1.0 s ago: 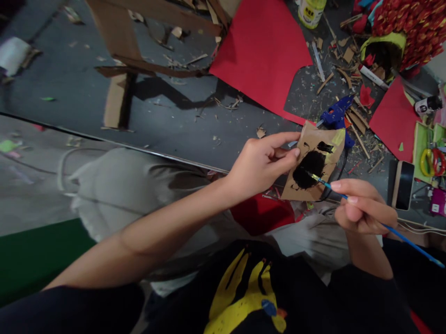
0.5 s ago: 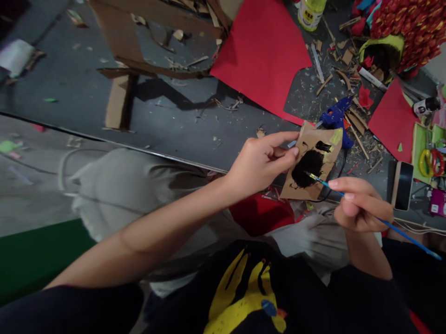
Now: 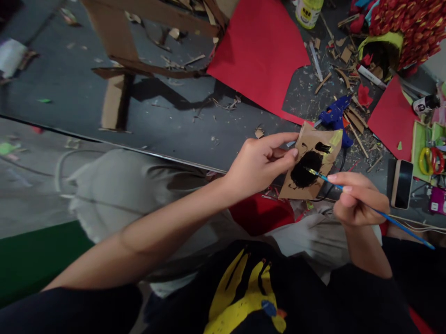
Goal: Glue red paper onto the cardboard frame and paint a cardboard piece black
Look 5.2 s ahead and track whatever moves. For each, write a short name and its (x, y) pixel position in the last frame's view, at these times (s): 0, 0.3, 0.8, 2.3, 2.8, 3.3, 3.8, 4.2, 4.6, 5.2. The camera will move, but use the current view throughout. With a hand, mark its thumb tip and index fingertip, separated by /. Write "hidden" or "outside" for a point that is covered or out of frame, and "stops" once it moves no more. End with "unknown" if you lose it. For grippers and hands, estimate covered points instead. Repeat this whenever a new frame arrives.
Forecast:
cardboard piece with black paint patch: (311, 162) (311, 163) (311, 163) (311, 164) (308, 161) (309, 155) (305, 147) (300, 139) (305, 145) (308, 149)
blue paintbrush: (375, 212) (376, 210) (376, 214) (379, 194) (375, 188) (379, 203) (360, 206) (358, 209) (371, 210) (386, 203)
left hand: (296, 153)/(302, 141) (296, 153)/(302, 142) (296, 154)/(303, 142) (297, 157)/(302, 146) (295, 151)/(299, 138) (292, 145)/(298, 130) (284, 135)/(290, 120) (280, 123)/(282, 110) (285, 132)/(289, 117) (288, 140)/(292, 125)

